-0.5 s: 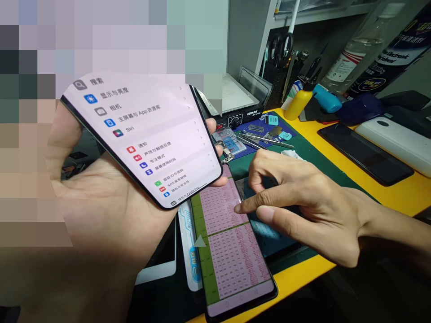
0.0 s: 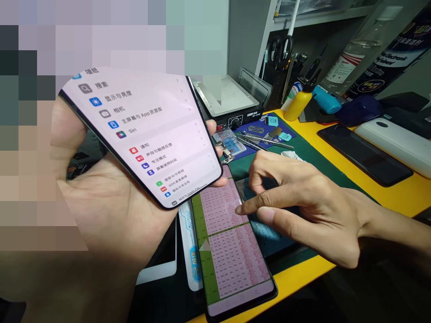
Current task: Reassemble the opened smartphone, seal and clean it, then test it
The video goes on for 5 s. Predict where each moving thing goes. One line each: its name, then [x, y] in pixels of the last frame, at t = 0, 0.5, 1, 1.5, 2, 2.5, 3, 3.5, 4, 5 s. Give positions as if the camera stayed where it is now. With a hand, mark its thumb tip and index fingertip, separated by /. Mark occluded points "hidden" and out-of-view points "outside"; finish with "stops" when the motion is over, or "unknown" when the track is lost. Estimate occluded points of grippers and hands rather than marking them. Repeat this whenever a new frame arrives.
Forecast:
black iPhone: hidden [142, 113] [173, 139] [179, 144] [181, 144] [180, 145] [185, 149] [188, 147] [176, 142] hidden
right hand: [264, 209]/[248, 221] [267, 206]/[249, 219] [270, 218]/[233, 208] [254, 206]/[216, 195] [270, 186]/[237, 170] [265, 211]/[227, 196] [260, 200]/[221, 175] [272, 159]/[265, 68] [284, 119]/[296, 131] unknown

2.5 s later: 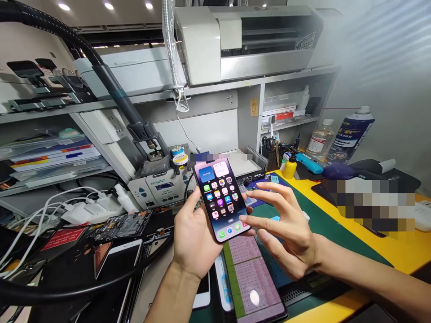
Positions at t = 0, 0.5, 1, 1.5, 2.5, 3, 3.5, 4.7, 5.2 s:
black iPhone: [222, 198] [224, 200] [225, 199] [221, 197] hidden hidden hidden [224, 198] [234, 205]
left hand: [208, 187]/[231, 182] [208, 189]/[231, 183] [210, 189]/[234, 183] [199, 185]/[232, 181] unknown
right hand: [265, 235]/[245, 222] [261, 227]/[241, 211] [262, 205]/[252, 176] [263, 189]/[270, 193] outside unknown

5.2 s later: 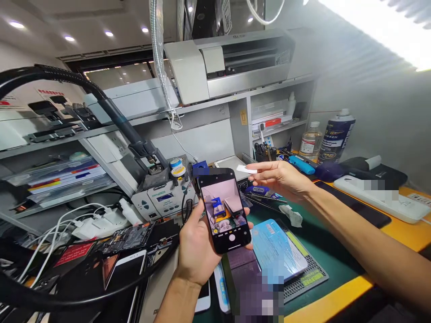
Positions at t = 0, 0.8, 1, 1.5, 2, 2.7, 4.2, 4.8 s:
black iPhone: [225, 211] [250, 213] [245, 208] [231, 215] stops
left hand: [206, 199]/[234, 197] [256, 241]/[239, 199] [231, 218]/[249, 213] [210, 203]/[247, 210] [207, 204]/[251, 211] [210, 205]/[252, 209] [237, 251]/[254, 226] [235, 247]/[254, 226]
right hand: [253, 178]/[248, 169] [253, 169]/[247, 165] [252, 173]/[245, 169] [248, 180]/[243, 177] [247, 180]/[244, 178] [245, 179]/[244, 179] [248, 180]/[245, 178] [247, 182]/[244, 178]

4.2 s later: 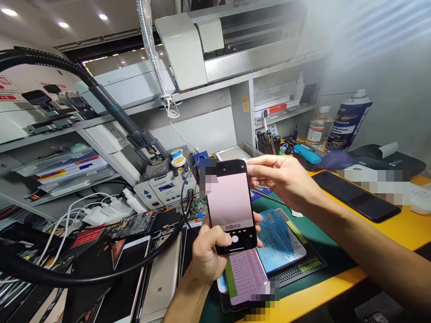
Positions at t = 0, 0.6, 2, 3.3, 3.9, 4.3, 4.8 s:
left hand: [233, 240]/[252, 215] [232, 236]/[252, 216] [241, 235]/[250, 209] [245, 226]/[252, 213] [244, 228]/[252, 210] [242, 229]/[251, 209] [241, 225]/[252, 213]

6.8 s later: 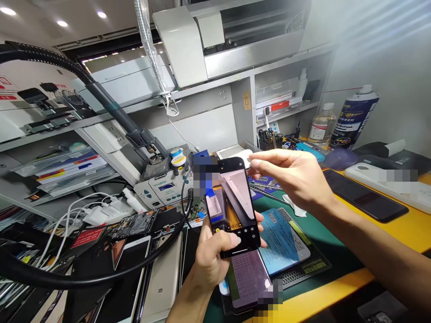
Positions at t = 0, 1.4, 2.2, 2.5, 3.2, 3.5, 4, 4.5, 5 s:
left hand: [240, 238]/[248, 213] [207, 201]/[253, 202] stops
right hand: [250, 161]/[248, 160] [246, 169]/[242, 168] [244, 169]/[241, 168] [243, 169]/[241, 168] [244, 172]/[240, 165] [243, 170]/[238, 165] [243, 170]/[239, 166] [244, 168]/[242, 170] [245, 168]/[243, 176]

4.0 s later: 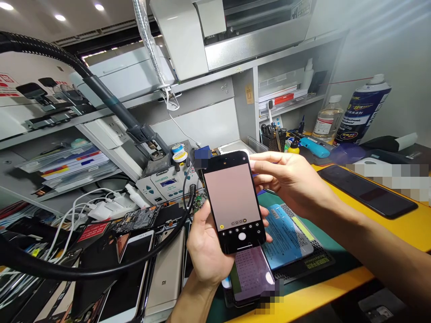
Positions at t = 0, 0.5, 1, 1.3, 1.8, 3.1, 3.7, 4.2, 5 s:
left hand: [211, 197]/[254, 195] [210, 198]/[254, 194] [210, 198]/[255, 195] [211, 197]/[256, 194] [231, 217]/[255, 205] [246, 222]/[256, 206] [242, 227]/[256, 207] [241, 226]/[258, 209] [253, 219]/[257, 208]
right hand: [246, 165]/[241, 161] [247, 162]/[244, 164] [247, 163]/[246, 171] [249, 168]/[242, 173] [248, 163]/[244, 169] stops

